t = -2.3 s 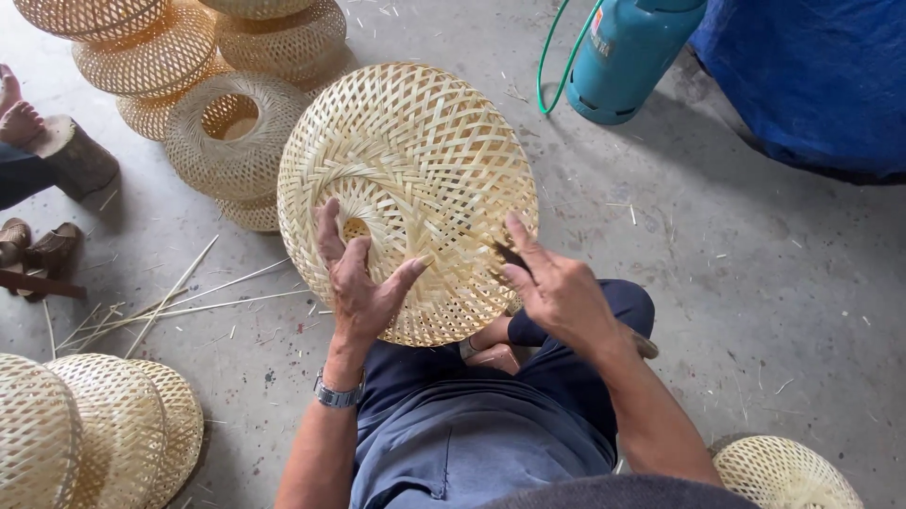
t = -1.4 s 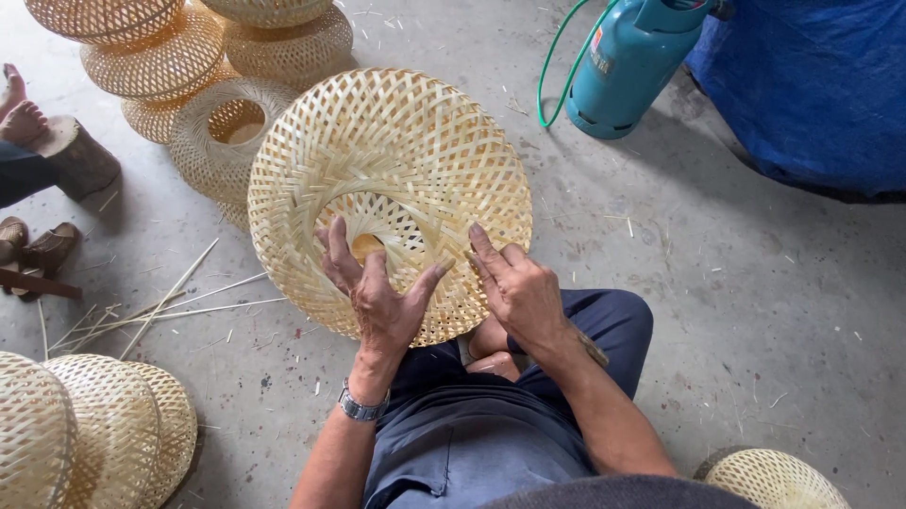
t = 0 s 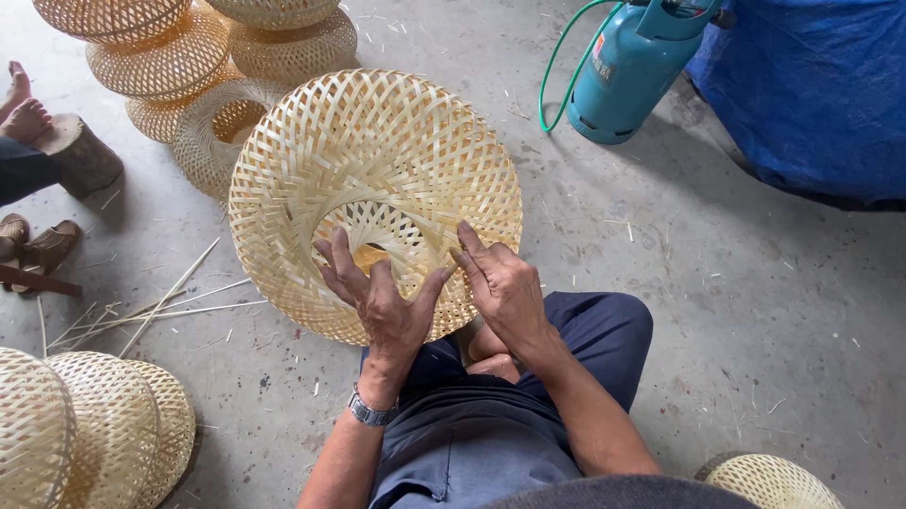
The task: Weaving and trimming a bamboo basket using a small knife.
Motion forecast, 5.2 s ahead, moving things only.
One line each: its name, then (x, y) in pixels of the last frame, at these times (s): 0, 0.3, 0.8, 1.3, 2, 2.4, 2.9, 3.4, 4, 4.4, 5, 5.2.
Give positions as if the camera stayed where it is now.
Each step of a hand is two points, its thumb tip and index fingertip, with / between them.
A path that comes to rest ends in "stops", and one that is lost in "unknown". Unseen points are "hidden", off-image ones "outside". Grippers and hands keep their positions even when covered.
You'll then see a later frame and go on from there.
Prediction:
round woven bamboo basket: (375, 206) (390, 216) (430, 230) (428, 227) (422, 229) (423, 234) (415, 229) (416, 233) (413, 222) stops
wooden-handled knife: (517, 305) (558, 269) (619, 260) (609, 261) (617, 265) (609, 264) (608, 260) (591, 273) (594, 279) (592, 284) (606, 272) (607, 270)
left hand: (447, 272)/(398, 271) (432, 276)/(382, 267) (432, 286)/(399, 246) (421, 279)/(390, 237) (430, 281)/(397, 239) (427, 285)/(398, 244) (424, 286)/(393, 245) (423, 285)/(395, 242) (427, 277)/(393, 235) stops
right hand: (462, 260)/(461, 224) (517, 231)/(516, 199) (496, 286)/(463, 245) (518, 259)/(493, 221) (502, 294)/(470, 246) (506, 287)/(463, 272) (498, 292)/(466, 252) (494, 291)/(462, 262) (506, 274)/(483, 231) (501, 278)/(467, 246) (498, 290)/(472, 239) (496, 291)/(467, 239)

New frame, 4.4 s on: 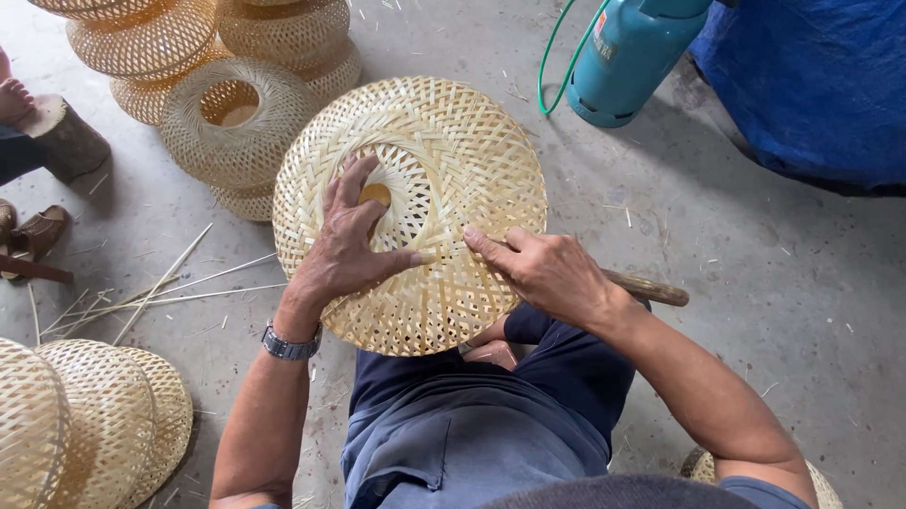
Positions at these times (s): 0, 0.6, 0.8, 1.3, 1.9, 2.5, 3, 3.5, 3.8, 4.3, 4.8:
round woven bamboo basket: (409, 215) (406, 212) (405, 213) (404, 214) (396, 222) (437, 270) (442, 272) (417, 225) (420, 193) (427, 202) (427, 198)
wooden-handled knife: (592, 273) (607, 261) (608, 259) (610, 259) (596, 264) (599, 279) (607, 303) (605, 293) (603, 293) (556, 311) (560, 296)
left hand: (419, 265)/(385, 225) (419, 261)/(384, 222) (419, 262)/(384, 223) (420, 262)/(382, 227) (420, 268)/(390, 219) (427, 307)/(412, 257) (438, 313)/(419, 267) (449, 281)/(410, 233) (435, 270)/(394, 228) (403, 234)/(388, 227) (414, 253)/(382, 235)
right hand: (499, 267)/(464, 234) (495, 279)/(469, 226) (493, 280)/(464, 226) (493, 283)/(458, 236) (503, 274)/(461, 251) (508, 314)/(472, 300) (520, 323)/(483, 309) (518, 288)/(492, 258) (596, 221)/(598, 192) (513, 275)/(528, 225) (536, 228)/(525, 212)

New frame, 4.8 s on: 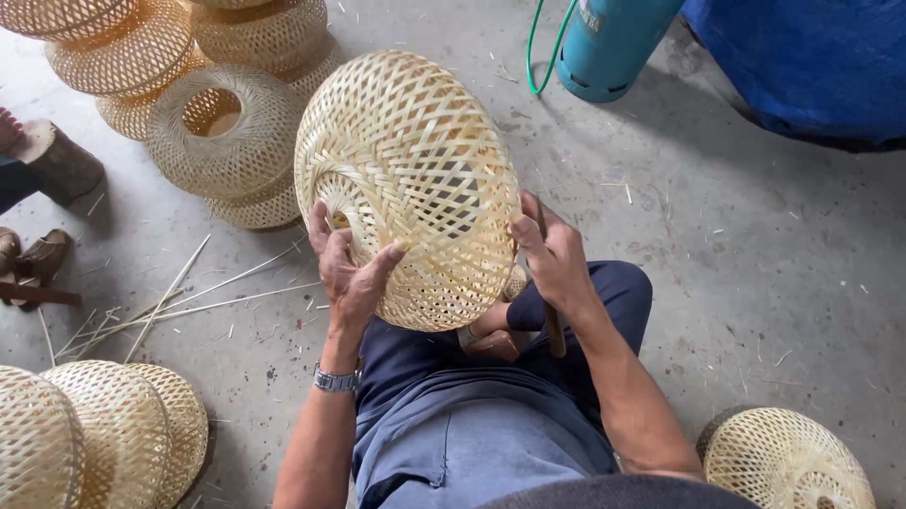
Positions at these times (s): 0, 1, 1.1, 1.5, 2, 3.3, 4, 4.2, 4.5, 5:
wooden-handled knife: (549, 280) (552, 274) (552, 273) (552, 275) (553, 275) (531, 322) (532, 312) stops
left hand: (400, 247)/(369, 232) (371, 250)/(355, 242) (367, 247)/(355, 240) (365, 240)/(348, 227) (360, 243)/(345, 238) (392, 225)/(381, 221) (384, 216)/(372, 220) (397, 235)/(371, 240) (407, 250)/(374, 234) (429, 272)/(382, 230)
right hand: (518, 212)/(509, 196) (509, 225)/(517, 201) (509, 226)/(518, 199) (509, 228)/(520, 201) (506, 231)/(518, 203) (493, 279)/(524, 232) (489, 274)/(508, 238) (492, 272)/(508, 238) (497, 276)/(512, 241) (504, 266)/(515, 239)

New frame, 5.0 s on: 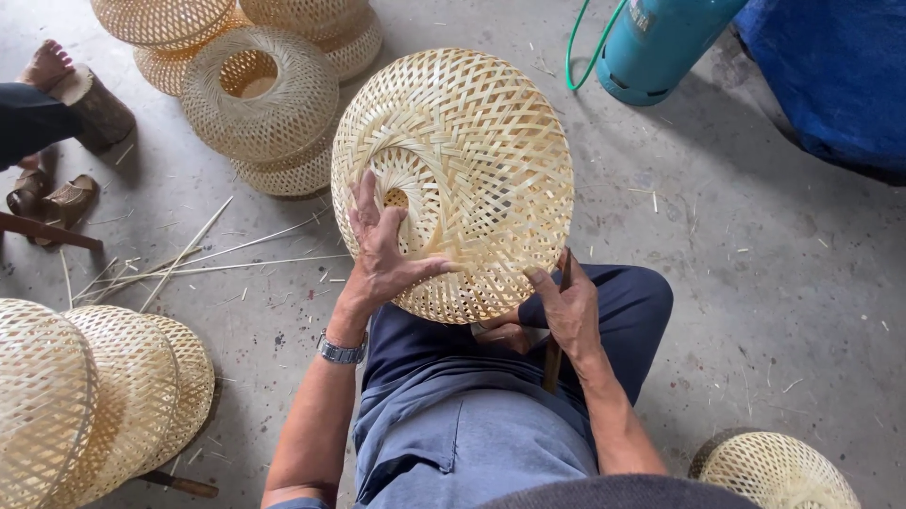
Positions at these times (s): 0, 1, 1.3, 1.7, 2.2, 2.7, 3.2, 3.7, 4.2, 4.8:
round woven bamboo basket: (452, 185) (415, 174) (419, 182) (438, 196) (442, 188) (441, 195) (424, 184) (413, 190) (404, 177) (388, 163)
wooden-handled knife: (558, 321) (555, 300) (567, 302) (584, 296) (624, 273) (608, 286) (568, 334) (569, 308) (523, 325) (509, 305)
left hand: (452, 267)/(409, 220) (461, 253)/(400, 231) (459, 252)/(401, 228) (456, 257)/(409, 216) (455, 263)/(416, 209) (456, 268)/(417, 214) (435, 250)/(388, 217) (431, 236)/(389, 221) (441, 231)/(395, 224) (445, 237)/(395, 228)
right hand: (530, 271)/(541, 244) (487, 259)/(506, 208) (497, 263)/(493, 221) (526, 247)/(526, 211) (522, 275)/(508, 221) (517, 278)/(489, 243) (595, 264)/(564, 265) (554, 261)/(547, 247) (485, 283)/(499, 230) (469, 269)/(480, 215)

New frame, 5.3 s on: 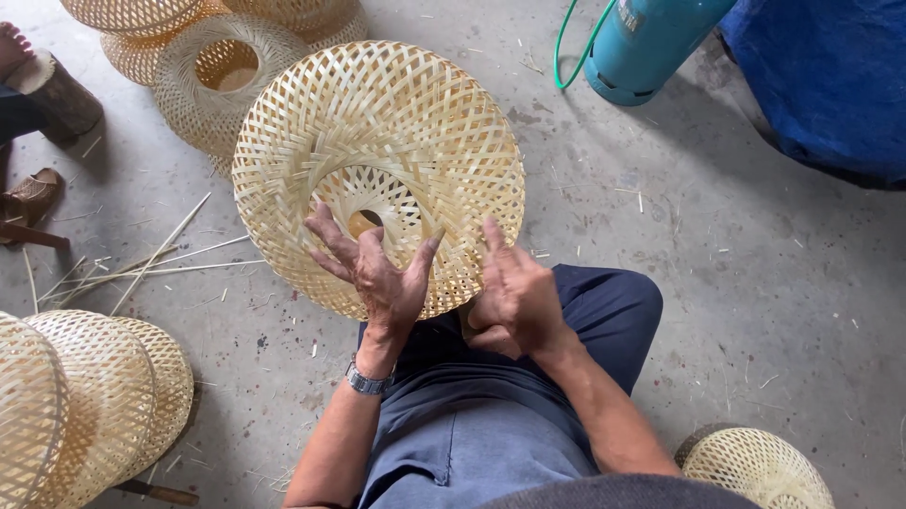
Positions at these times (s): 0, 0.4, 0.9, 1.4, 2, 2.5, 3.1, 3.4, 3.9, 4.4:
round woven bamboo basket: (378, 180) (396, 182) (391, 185) (395, 187) (392, 180) (388, 173) (395, 187) (394, 183) (393, 186) (397, 193)
wooden-handled knife: (517, 314) (508, 320) (491, 322) (513, 323) (540, 303) (546, 304) (550, 292) (527, 293) (536, 304) (533, 302)
left hand: (436, 240)/(385, 235) (435, 242)/(387, 239) (429, 243)/(386, 243) (412, 232)/(371, 231) (416, 227)/(372, 226) (424, 227)/(375, 221) (420, 226)/(375, 225) (425, 227)/(379, 222) stops
right hand: (478, 285)/(477, 240) (457, 284)/(461, 239) (443, 287)/(451, 236) (477, 289)/(476, 253) (483, 278)/(494, 220) (475, 275)/(468, 222) (497, 265)/(506, 206) (470, 279)/(480, 210) (466, 286)/(466, 223) (473, 280)/(463, 236)

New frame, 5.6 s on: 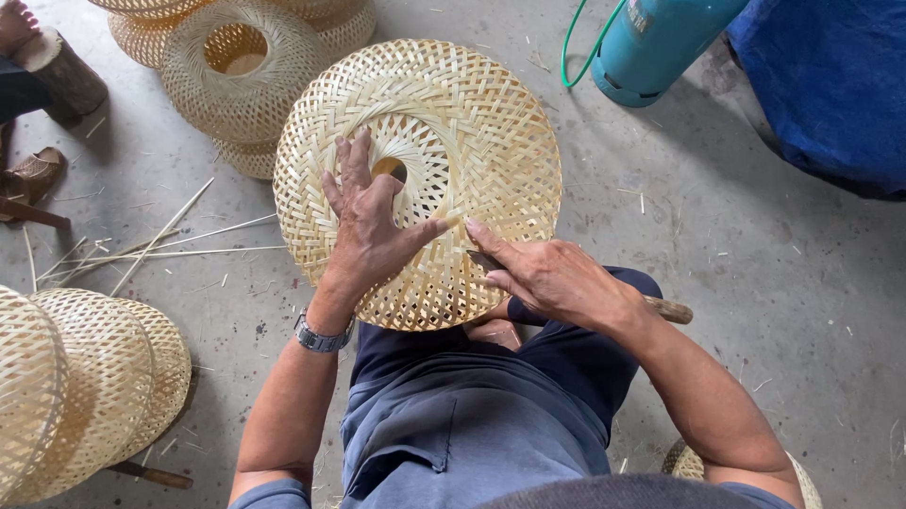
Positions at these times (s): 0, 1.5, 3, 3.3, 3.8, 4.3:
round woven bamboo basket: (418, 184) (422, 197) (423, 193) (440, 210) (428, 200) (421, 185)
wooden-handled knife: (583, 286) (613, 254) (598, 272) (601, 273) (593, 290) (555, 299)
left hand: (444, 228)/(402, 193) (436, 225)/(398, 200) (446, 226)/(411, 200) (454, 243)/(428, 210) (452, 224)/(420, 200) (449, 215)/(421, 200)
right hand: (490, 283)/(469, 221) (561, 211)/(557, 169) (502, 282)/(465, 251) (513, 291)/(467, 265) (514, 270)/(488, 231) (473, 294)/(460, 232)

